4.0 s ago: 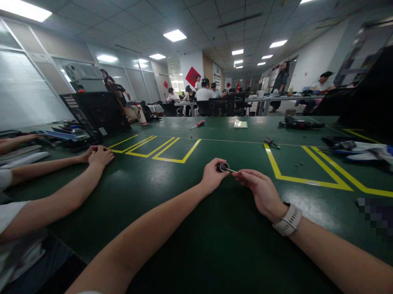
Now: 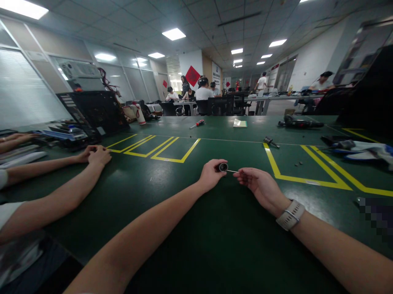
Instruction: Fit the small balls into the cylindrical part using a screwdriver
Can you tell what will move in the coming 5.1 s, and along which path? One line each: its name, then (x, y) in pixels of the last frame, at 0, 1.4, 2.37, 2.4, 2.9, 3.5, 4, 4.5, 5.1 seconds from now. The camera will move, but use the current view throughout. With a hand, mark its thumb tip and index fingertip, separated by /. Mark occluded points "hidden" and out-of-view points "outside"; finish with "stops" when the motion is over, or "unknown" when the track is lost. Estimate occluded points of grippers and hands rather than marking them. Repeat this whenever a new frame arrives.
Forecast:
left hand: (225, 174)/(227, 162) (225, 174)/(225, 161) (229, 172)/(227, 158) (229, 173)/(227, 159) (230, 174)/(229, 161) (225, 173)/(227, 160) (223, 173)/(229, 162) (221, 170)/(227, 161) (218, 168)/(221, 163)

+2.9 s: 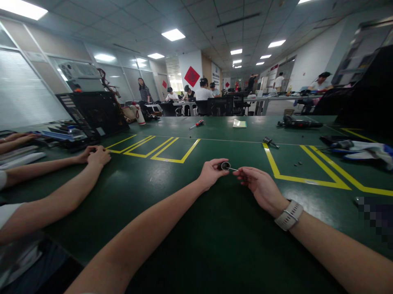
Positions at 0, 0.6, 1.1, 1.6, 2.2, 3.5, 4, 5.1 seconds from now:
purple-handled screwdriver: (239, 171) (240, 171) (239, 173) (241, 177) (245, 173) (219, 159) (259, 153) hidden
metal cylindrical part with shaft: (224, 166) (221, 166) (221, 168) (219, 166) (216, 167) (216, 166) (254, 161) (275, 160)
left hand: (230, 174)/(229, 161) (225, 173)/(226, 161) (223, 173)/(229, 162) (221, 170)/(226, 162) (218, 168)/(221, 163) (208, 158)/(211, 159) (212, 160)/(214, 160) (213, 161)/(215, 162)
right hand: (242, 169)/(239, 170) (245, 169)/(242, 171) (236, 173)/(233, 173) (238, 175)/(235, 176) (239, 173)/(238, 172) (219, 172)/(219, 168) (254, 164)/(258, 164) (321, 148)/(318, 153)

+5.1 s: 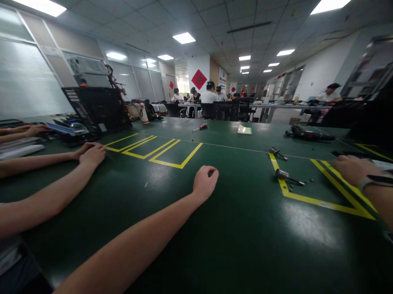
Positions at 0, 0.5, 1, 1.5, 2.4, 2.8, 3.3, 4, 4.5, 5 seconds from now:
purple-handled screwdriver: hidden hidden hidden hidden (262, 194) (253, 203) (250, 205) (253, 205) (251, 200) (251, 201)
metal cylindrical part with shaft: hidden hidden (386, 240) (264, 214) (223, 187) (222, 188) (225, 188) (226, 191) stops
left hand: (215, 171)/(217, 172) (216, 171)/(217, 172) (220, 174)/(220, 175) (263, 237)/(269, 209) (230, 198)/(228, 185) (230, 200)/(229, 187) (231, 198)/(231, 191) (231, 198)/(230, 194) (233, 202)/(232, 196) (230, 199)/(231, 196)
right hand: (336, 165)/(332, 170) (339, 160)/(338, 174) (323, 175)/(326, 178) (250, 204)/(247, 203) (272, 185)/(260, 197) (245, 203)/(244, 203) (242, 207)/(239, 207) (246, 205)/(243, 207) (252, 198)/(250, 201) (250, 200)/(247, 203)

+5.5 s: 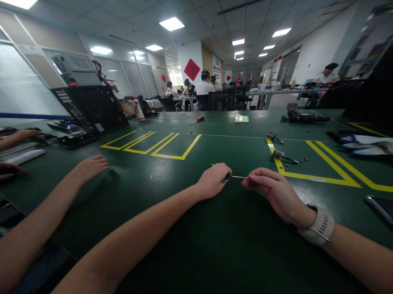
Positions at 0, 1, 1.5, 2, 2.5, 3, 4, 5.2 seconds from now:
left hand: (226, 179)/(229, 178) (225, 179)/(230, 179) (227, 181)/(231, 179) (227, 181)/(231, 178) (230, 177)/(229, 169) (228, 177)/(226, 176) (233, 178)/(234, 177) (231, 178)/(233, 177)
right hand: (250, 176)/(248, 179) (246, 182)/(243, 185) (249, 178)/(247, 180) (250, 178)/(249, 181) (255, 175)/(254, 179) (246, 185)/(242, 186) (253, 174)/(251, 178) (257, 173)/(256, 178)

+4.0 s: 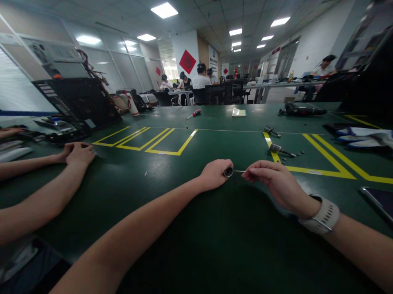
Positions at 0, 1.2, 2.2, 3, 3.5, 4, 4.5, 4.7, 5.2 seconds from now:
purple-handled screwdriver: (249, 172) (251, 173) (255, 178) (252, 173) (252, 172) (252, 171) (253, 172) (254, 173) (257, 167)
right hand: (250, 169)/(247, 173) (254, 168)/(253, 172) (249, 180)/(244, 181) (252, 169)/(249, 172) (250, 169)/(248, 174) (252, 167)/(251, 168) (256, 166)/(256, 169) (257, 167)/(257, 170) (257, 164)/(257, 166)

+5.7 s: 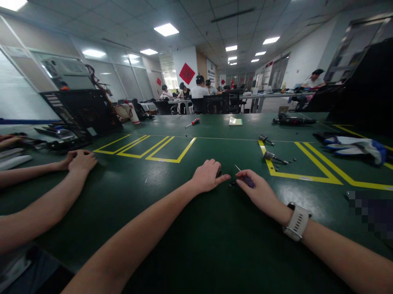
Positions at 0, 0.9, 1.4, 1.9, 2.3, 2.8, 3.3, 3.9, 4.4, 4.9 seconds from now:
purple-handled screwdriver: (245, 177) (236, 226) (258, 286) (306, 253) (300, 259) (312, 260) (310, 273) (307, 289) (322, 259) (307, 255)
metal cylindrical part with shaft: (219, 173) (223, 206) (231, 207) (242, 208) (224, 193) (235, 206) (245, 222) (245, 228) (243, 223) (244, 223)
left hand: (229, 176)/(219, 171) (225, 205)/(223, 207) (240, 281)/(237, 270) (249, 224)/(248, 210) (237, 207)/(235, 190) (241, 217)/(242, 196) (250, 236)/(253, 211) (251, 232)/(253, 219) (248, 230)/(252, 214) (246, 230)/(251, 212)
right hand: (238, 180)/(236, 177) (240, 232)/(225, 223) outside/(242, 289) (293, 242)/(287, 260) (285, 248)/(286, 271) (295, 250)/(293, 268) unknown

